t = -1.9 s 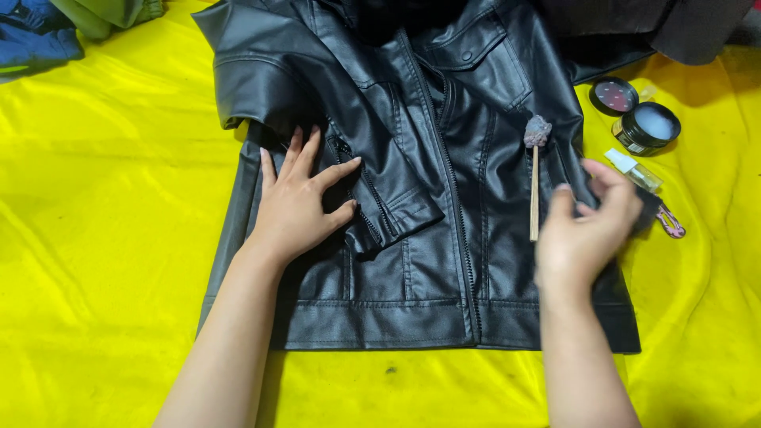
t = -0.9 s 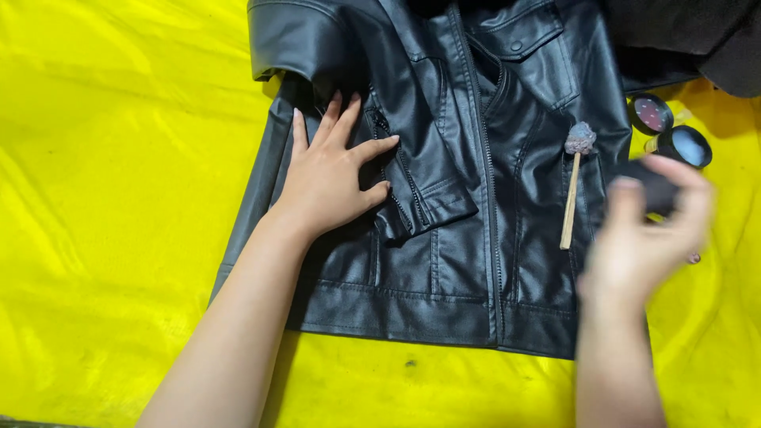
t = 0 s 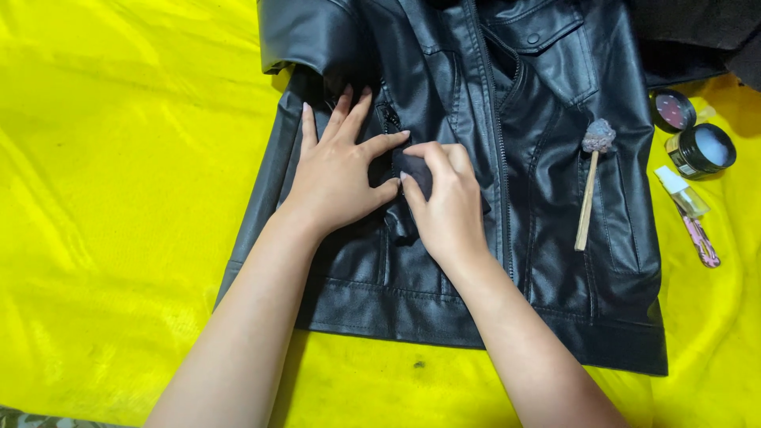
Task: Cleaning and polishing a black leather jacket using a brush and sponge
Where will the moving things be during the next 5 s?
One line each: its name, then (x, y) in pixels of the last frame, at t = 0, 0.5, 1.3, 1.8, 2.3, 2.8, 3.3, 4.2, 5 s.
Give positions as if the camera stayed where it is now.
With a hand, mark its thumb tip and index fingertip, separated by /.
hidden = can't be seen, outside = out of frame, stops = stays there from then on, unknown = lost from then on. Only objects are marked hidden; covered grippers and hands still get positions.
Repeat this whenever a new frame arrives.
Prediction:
black sponge: (413, 171) (408, 170) (400, 152) (400, 147) (396, 136) (399, 148) (396, 134) (398, 134) (402, 154)
left hand: (396, 185)/(400, 133) (397, 183)/(400, 137) (392, 184)/(392, 122) (391, 186)/(392, 122) (397, 186)/(386, 117) stops
right hand: (409, 180)/(410, 155) (410, 181)/(409, 166) (402, 165)/(401, 148) (404, 160)/(399, 144) (397, 145)/(399, 129) (404, 165)/(404, 146) (395, 143)/(397, 127) (400, 147)/(399, 132) (407, 167)/(407, 153)

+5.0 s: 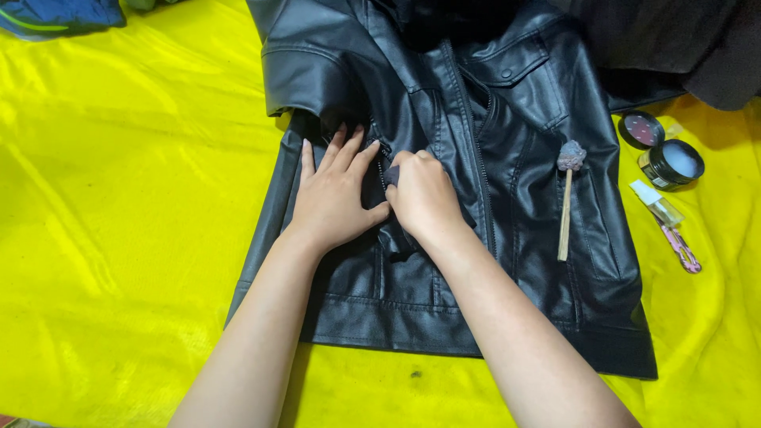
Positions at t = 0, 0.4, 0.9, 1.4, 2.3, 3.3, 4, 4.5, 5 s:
black sponge: (391, 176) (387, 156) (396, 190) (419, 239) (423, 241) (416, 178) (410, 184) (413, 185) (416, 182)
left hand: (386, 208)/(374, 145) (386, 208)/(374, 144) (381, 213)/(373, 147) (379, 206)/(372, 147) (379, 204)/(371, 144) (378, 201)/(385, 166) (381, 186)/(383, 152) (375, 150)/(383, 124) (370, 139)/(374, 134)
right hand: (397, 187)/(397, 175) (389, 167)/(386, 155) (398, 202)/(398, 189) (421, 255)/(417, 234) (423, 255)/(422, 237) (406, 188)/(413, 159) stops

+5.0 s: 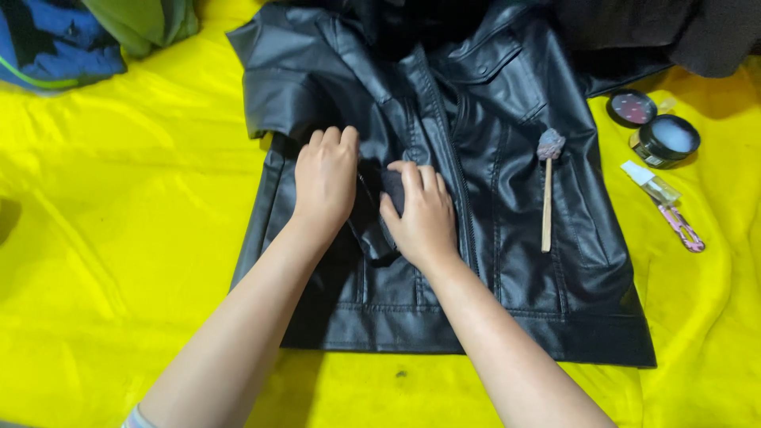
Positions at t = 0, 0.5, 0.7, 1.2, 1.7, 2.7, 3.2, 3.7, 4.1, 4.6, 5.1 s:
left hand: (346, 152)/(349, 146) (345, 148)/(348, 147) (336, 154)/(341, 145) (359, 155)/(355, 150) (366, 168)/(371, 169) (370, 191)/(365, 182) (376, 185)/(362, 196) (328, 168)/(321, 157) (355, 191)/(347, 156) (368, 215)/(349, 193) (355, 204)/(346, 200)

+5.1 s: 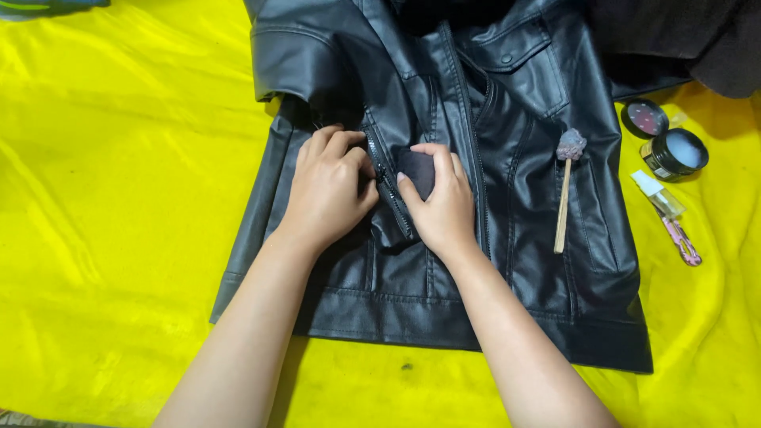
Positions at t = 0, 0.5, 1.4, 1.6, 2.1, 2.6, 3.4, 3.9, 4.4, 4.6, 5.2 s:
black sponge: (415, 171) (428, 175) (421, 173) (420, 169) (416, 169) (435, 206) (417, 158) (373, 133) (385, 159) (391, 175) (407, 201)
left hand: (370, 185)/(361, 180) (377, 168)/(364, 164) (364, 169)/(372, 143) (359, 167)/(373, 149) (359, 168)/(377, 152) (360, 169)/(377, 151) (369, 178)/(363, 135) (376, 184)/(358, 133) (364, 180)/(374, 137) (366, 178)/(377, 147) (374, 177)/(380, 151)
right hand: (398, 181)/(414, 151) (418, 179)/(414, 147) (392, 185)/(390, 175) (392, 179)/(390, 174) (404, 195)/(402, 193) (424, 237)/(421, 231) (408, 173)/(406, 132) (371, 142)/(376, 124) (384, 172)/(392, 154) (395, 189)/(398, 168) (406, 211)/(408, 190)

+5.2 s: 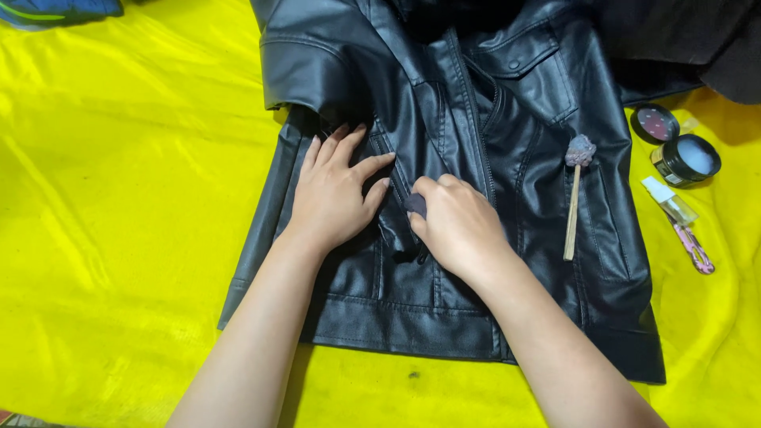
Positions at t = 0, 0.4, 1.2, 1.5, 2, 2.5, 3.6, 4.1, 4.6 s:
black sponge: (416, 206) (419, 207) (410, 122) (383, 114) (392, 143) hidden (405, 156) (458, 217) (410, 232)
left hand: (384, 182)/(390, 156) (383, 185)/(391, 157) (379, 181)/(382, 139) (376, 174)/(374, 130) (378, 177)/(375, 136) (374, 182)/(375, 137) (395, 201)/(367, 136) (396, 197)/(368, 139) (392, 194)/(369, 138)
right hand: (415, 216)/(418, 195) (416, 218)/(418, 201) (404, 137)/(409, 102) (383, 124)/(382, 104) (394, 148)/(400, 132) (433, 213)/(430, 194) (404, 165)/(404, 154) (462, 233)/(458, 205) (407, 248)/(397, 217)

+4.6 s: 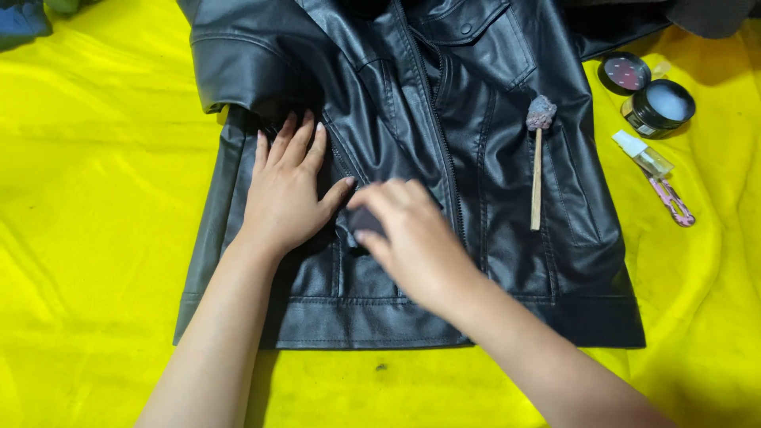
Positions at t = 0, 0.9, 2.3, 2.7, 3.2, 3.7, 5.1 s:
black sponge: (366, 221) (384, 217) (397, 211) (396, 212) (395, 212) (477, 174) (449, 181)
left hand: (350, 183)/(320, 127) (345, 177)/(321, 129) (319, 160)/(308, 132) (304, 156)/(272, 136) (307, 163)/(282, 124) (111, 55)/outside (220, 126)/(190, 128)
right hand: (365, 238)/(350, 207) (384, 231)/(369, 217) (388, 216)/(389, 199) (387, 214)/(388, 198) (384, 219)/(386, 201) (463, 160)/(466, 157) (431, 171)/(440, 161)

